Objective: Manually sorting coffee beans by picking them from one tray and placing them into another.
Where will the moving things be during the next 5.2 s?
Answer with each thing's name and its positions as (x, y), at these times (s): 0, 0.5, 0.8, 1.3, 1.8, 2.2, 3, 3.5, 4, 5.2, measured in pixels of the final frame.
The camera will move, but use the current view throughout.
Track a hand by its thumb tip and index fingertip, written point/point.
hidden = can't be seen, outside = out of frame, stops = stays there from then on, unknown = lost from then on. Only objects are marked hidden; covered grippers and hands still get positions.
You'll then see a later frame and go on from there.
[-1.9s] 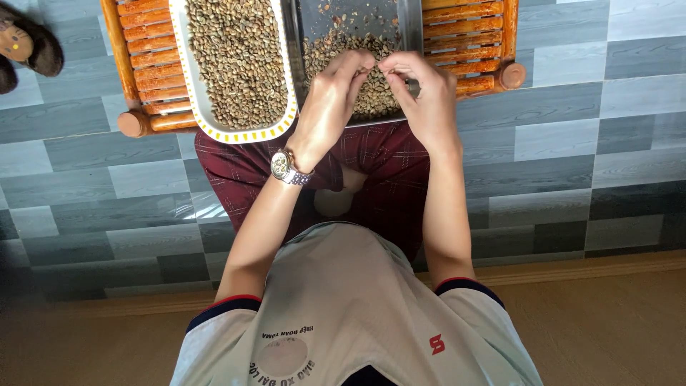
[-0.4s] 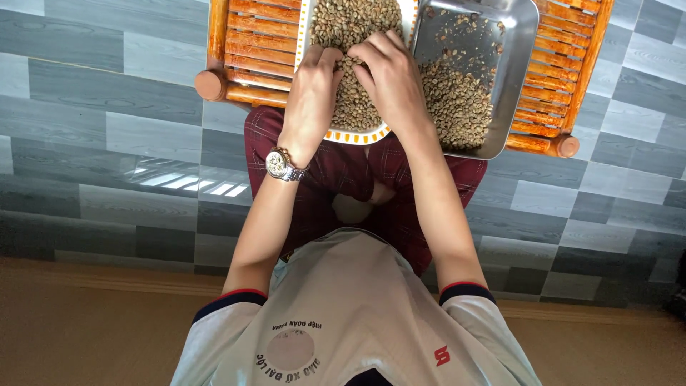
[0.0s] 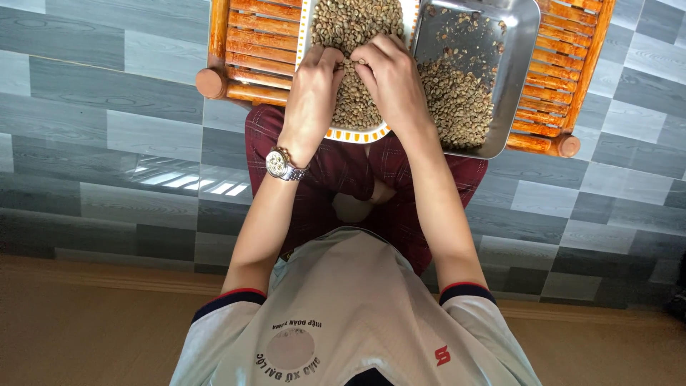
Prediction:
green coffee bean: (355, 62) (385, 71) (454, 87) (492, 107) (504, 113) hidden hidden hidden hidden hidden
green coffee bean: hidden (344, 65) (362, 75) (456, 105) (478, 105) hidden hidden hidden hidden hidden
left hand: (335, 73)/(338, 61) (337, 68)/(340, 60) (356, 79)/(357, 69) (449, 105)/(451, 110) (476, 107)/(468, 107) (414, 90)/(415, 84) (343, 79)/(337, 69) (343, 79)/(341, 70) (342, 78)/(343, 70) (332, 131)/(329, 126)
right hand: (358, 65)/(355, 61) (387, 70)/(387, 67) (454, 92)/(457, 83) (490, 108)/(494, 100) (511, 117)/(511, 108) (507, 119)/(511, 108) (368, 82)/(367, 57) (366, 77)/(365, 64) (364, 78)/(367, 66) (360, 71)/(365, 71)

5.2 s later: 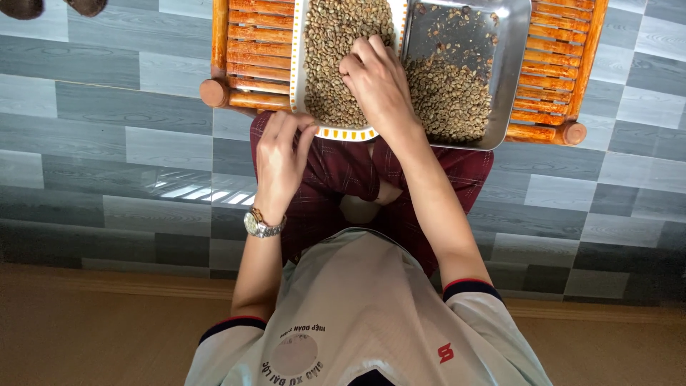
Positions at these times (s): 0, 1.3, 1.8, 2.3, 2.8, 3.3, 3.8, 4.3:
green coffee bean: (317, 124) (463, 118) hidden hidden hidden hidden hidden hidden
green coffee bean: (343, 73) (474, 118) hidden hidden hidden hidden hidden hidden
green coffee bean: hidden hidden hidden hidden hidden (330, 43) (372, 113) (415, 118)
left hand: (314, 129)/(310, 124) (451, 119)/(461, 119) (308, 51)/(318, 32) (308, 44)/(318, 29) (311, 30)/(315, 26) (319, 50)/(325, 48) (375, 119)/(374, 113) (412, 127)/(414, 123)
right hand: (346, 71)/(351, 70) (476, 119)/(476, 115) (452, 120)/(461, 117) (419, 123)/(425, 119) (405, 128)/(409, 124) (407, 131)/(413, 127) (377, 112)/(376, 114) (416, 121)/(413, 121)

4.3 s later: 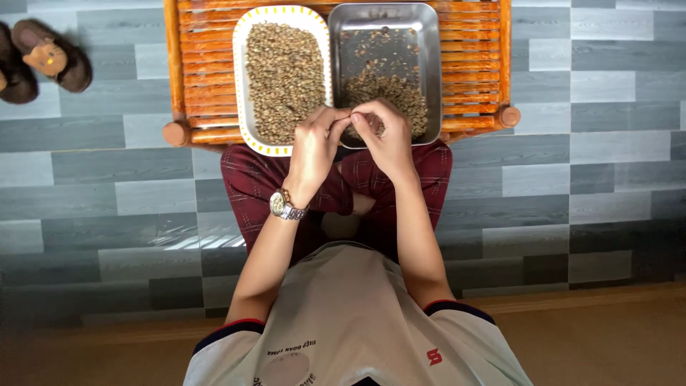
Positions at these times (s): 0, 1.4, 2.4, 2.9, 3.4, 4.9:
green coffee bean: (352, 113) (405, 90) hidden hidden hidden hidden
green coffee bean: hidden hidden hidden (282, 61) (273, 101) hidden
left hand: (351, 121)/(351, 117) (390, 89)/(386, 86) (274, 58)/(261, 50) (277, 62)/(276, 60) (269, 107)/(269, 98) (310, 110)/(311, 109)
right hand: (354, 115)/(352, 116) (405, 96)/(409, 88) (360, 96)/(362, 95) (347, 101)/(348, 100) (305, 101)/(301, 91) (385, 108)/(382, 102)

